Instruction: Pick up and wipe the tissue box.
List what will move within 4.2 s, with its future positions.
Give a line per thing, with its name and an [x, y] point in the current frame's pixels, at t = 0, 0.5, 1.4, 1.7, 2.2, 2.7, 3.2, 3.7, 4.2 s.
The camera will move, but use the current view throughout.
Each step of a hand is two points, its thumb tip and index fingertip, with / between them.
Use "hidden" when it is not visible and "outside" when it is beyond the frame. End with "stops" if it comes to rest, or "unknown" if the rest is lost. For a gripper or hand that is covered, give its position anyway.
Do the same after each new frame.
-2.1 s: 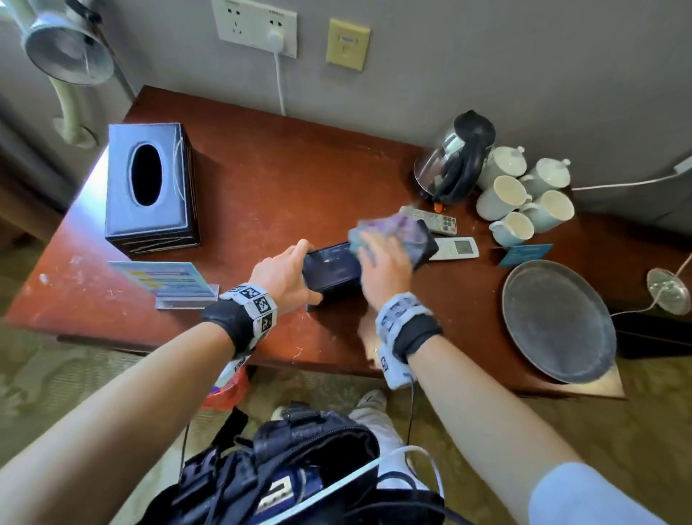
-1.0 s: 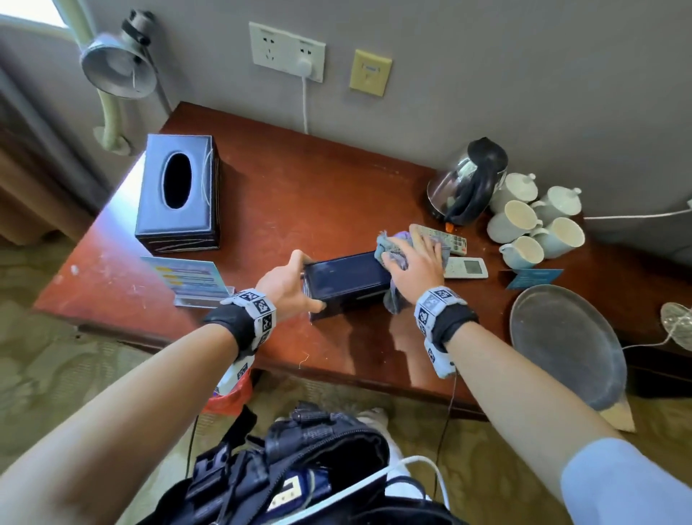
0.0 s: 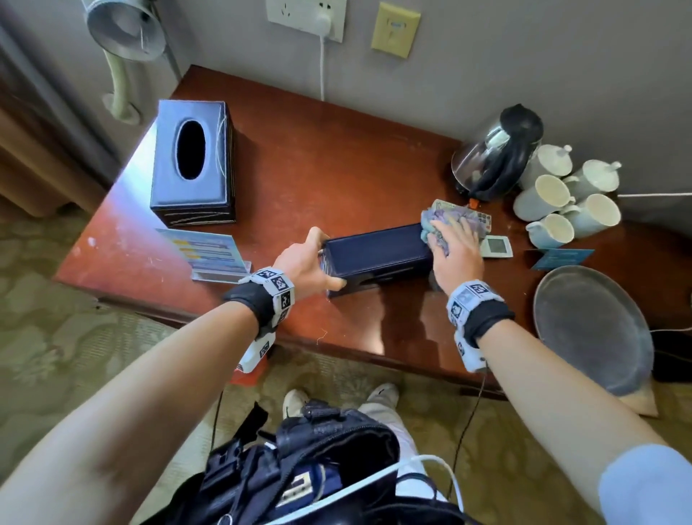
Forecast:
dark navy tissue box: [384, 257] [382, 257] [375, 248] [386, 249] [396, 236] [412, 193] [379, 219] [384, 221] [383, 224]
multicolored cleaning cloth: [443, 227] [446, 223] [423, 195] [435, 196] [457, 196] [489, 144] [394, 152] [420, 202] [419, 183]
left hand: [344, 284]/[327, 248] [344, 282]/[328, 246] [342, 247]/[327, 238] [394, 233]/[370, 213] [412, 218]/[393, 193] [406, 206]/[381, 171] [380, 205]/[356, 168] [383, 234]/[374, 186] [378, 235]/[366, 189]
right hand: [433, 237]/[431, 227] [430, 236]/[429, 226] [430, 195]/[430, 183] [445, 192]/[443, 182] [477, 168]/[474, 161] [515, 99]/[516, 90] [389, 157]/[388, 148] [424, 163]/[428, 149] [414, 172]/[418, 158]

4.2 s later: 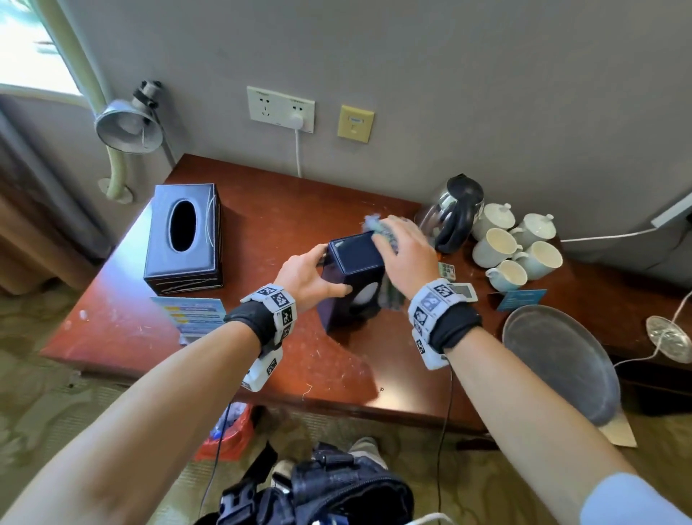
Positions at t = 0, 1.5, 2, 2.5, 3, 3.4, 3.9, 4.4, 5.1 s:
dark navy tissue box: [355, 279] [357, 277] [364, 274] [384, 285] [400, 290] [376, 308] [356, 321] [369, 316] [382, 313]
multicolored cleaning cloth: [382, 244] [394, 261] [397, 259] [418, 298] [440, 309] [423, 308] [401, 315] [412, 315] [456, 325]
left hand: [351, 289]/[338, 251] [355, 289]/[340, 246] [358, 286]/[338, 237] [391, 277]/[376, 242] [376, 304]/[366, 256] [344, 329]/[328, 284] [323, 346]/[303, 308] [357, 328]/[349, 279] [410, 322]/[400, 285]
right hand: [376, 235]/[379, 224] [394, 230]/[394, 219] [408, 230]/[407, 224] [433, 263]/[426, 263] [442, 272]/[437, 267] [421, 285]/[421, 274] [398, 296]/[398, 284] [411, 292]/[412, 278] [468, 287]/[465, 283]

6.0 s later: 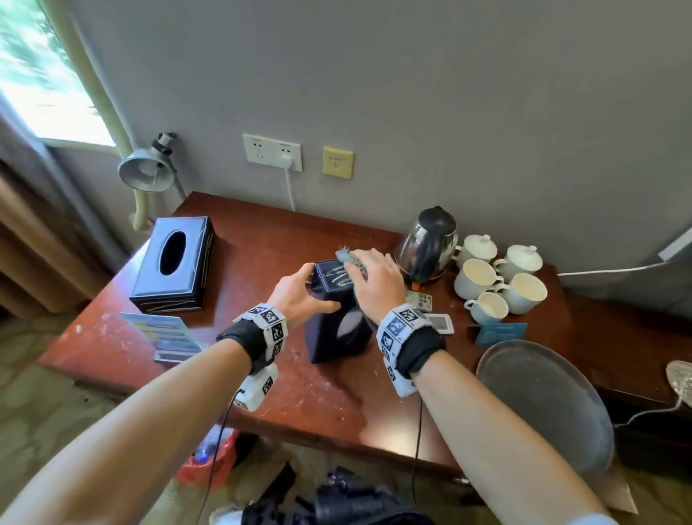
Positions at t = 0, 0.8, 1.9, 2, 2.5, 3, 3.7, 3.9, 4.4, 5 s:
dark navy tissue box: [337, 311] [323, 320] [332, 312] [327, 317] [325, 317] [338, 313] [335, 340] [344, 347] [338, 364] [333, 360]
multicolored cleaning cloth: [351, 261] [342, 306] [363, 291] [339, 272] [341, 278] [373, 303] [383, 348] [387, 359] [390, 388] [396, 314]
left hand: [339, 307]/[324, 272] [323, 321]/[311, 283] [324, 322]/[314, 278] [324, 322]/[313, 279] [322, 322]/[312, 280] [327, 321]/[313, 279] [355, 311]/[354, 279] [351, 351]/[351, 296] [311, 411]/[307, 330] [288, 416]/[269, 341]
right hand: [347, 264]/[349, 255] [331, 277]/[332, 265] [358, 264]/[356, 258] [334, 274]/[332, 268] [335, 276]/[334, 268] [378, 263]/[375, 259] [406, 303]/[409, 300] [413, 321]/[412, 320] [410, 350]/[405, 348] [410, 282]/[414, 276]

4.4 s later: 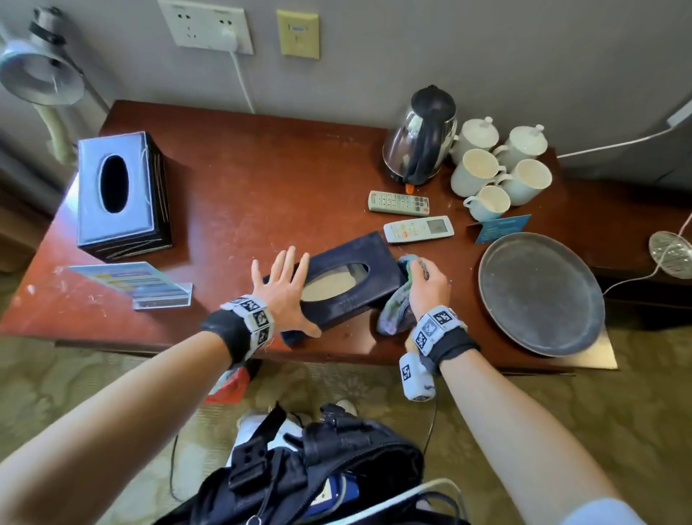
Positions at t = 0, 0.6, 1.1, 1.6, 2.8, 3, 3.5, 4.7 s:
dark navy tissue box: [341, 286] [332, 283] [320, 282] [324, 282] [338, 273] [342, 273] [314, 284] [339, 274]
multicolored cleaning cloth: [398, 301] [400, 224] [367, 257] [358, 255] [296, 274] [300, 278] [368, 261] [297, 266]
left hand: [320, 335]/[300, 254] [297, 343]/[260, 272] [298, 338]/[261, 267] [296, 339]/[261, 269] [297, 336]/[263, 277] [298, 336]/[256, 273] stops
right hand: [416, 261]/[410, 259] [415, 184]/[418, 177] [338, 285]/[340, 271] [368, 258]/[370, 242] [289, 308]/[275, 293] [293, 318]/[282, 307] [353, 303]/[346, 290] [289, 293]/[284, 288]

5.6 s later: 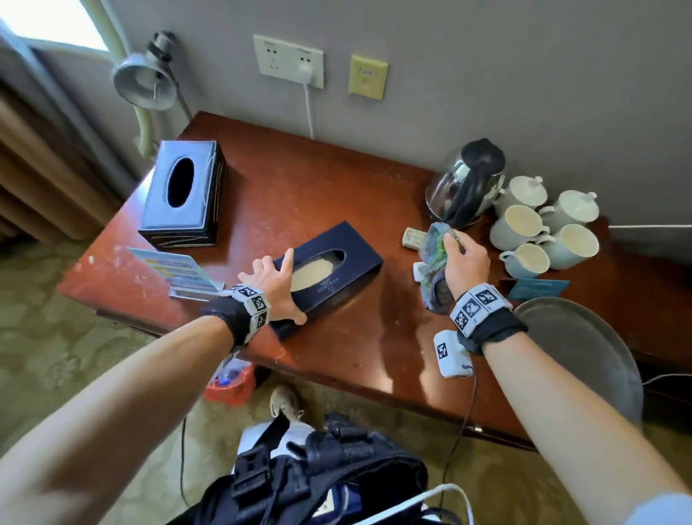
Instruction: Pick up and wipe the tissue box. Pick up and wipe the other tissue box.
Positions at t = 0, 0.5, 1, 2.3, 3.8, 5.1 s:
dark navy tissue box: [322, 274] [349, 209] [368, 207] [382, 188] stops
multicolored cleaning cloth: [435, 268] [416, 258] [422, 250] [380, 275] [324, 257] [324, 295]
acrylic sign stand with blue card: [178, 273] [178, 273] [178, 273] [178, 273] [257, 261] [310, 273]
left hand: [305, 321]/[288, 248] [365, 238]/[324, 196] [376, 259]/[358, 208] [329, 221]/[313, 188] [235, 237]/[236, 237] [312, 253]/[323, 252]
right hand: [447, 235]/[443, 233] [429, 225]/[428, 225] [433, 216]/[431, 218] [376, 238]/[378, 246] [317, 232]/[324, 227] [327, 275]/[333, 263]

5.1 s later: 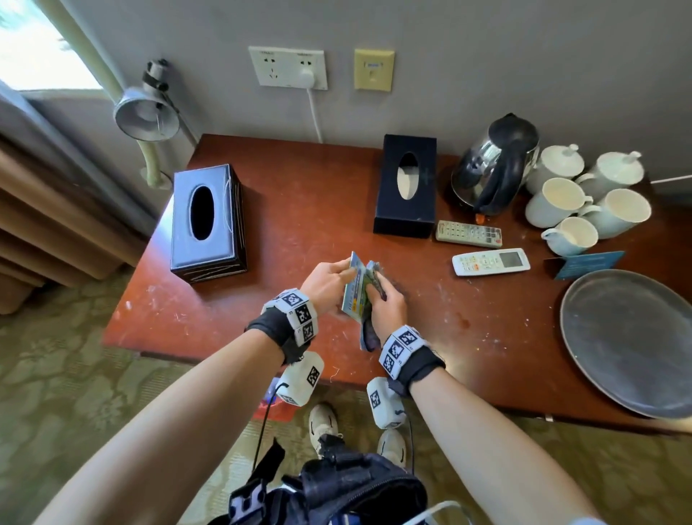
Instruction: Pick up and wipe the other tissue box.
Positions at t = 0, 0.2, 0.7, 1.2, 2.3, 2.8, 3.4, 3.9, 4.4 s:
multicolored cleaning cloth: [370, 306] [364, 308] [380, 315] [378, 308] [419, 307] [402, 317] [381, 300] [390, 302] [382, 332]
acrylic sign stand with blue card: [353, 287] [361, 279] [376, 287] [375, 286] [388, 290] [371, 283] [374, 278] [387, 281] [377, 285]
left hand: [355, 268]/[364, 264] [363, 268]/[372, 267] [382, 271]/[388, 268] [379, 273]/[386, 265] [394, 266]/[401, 250] [371, 283]/[379, 273] [378, 273]/[378, 254] [394, 277]/[397, 255] [373, 277]/[378, 255]
right hand: [370, 286]/[372, 271] [366, 299]/[369, 277] [380, 294]/[381, 275] [383, 291]/[382, 274] [419, 282]/[415, 269] [409, 281]/[405, 268] [381, 278]/[375, 266] [393, 281]/[390, 270] [385, 320]/[381, 306]

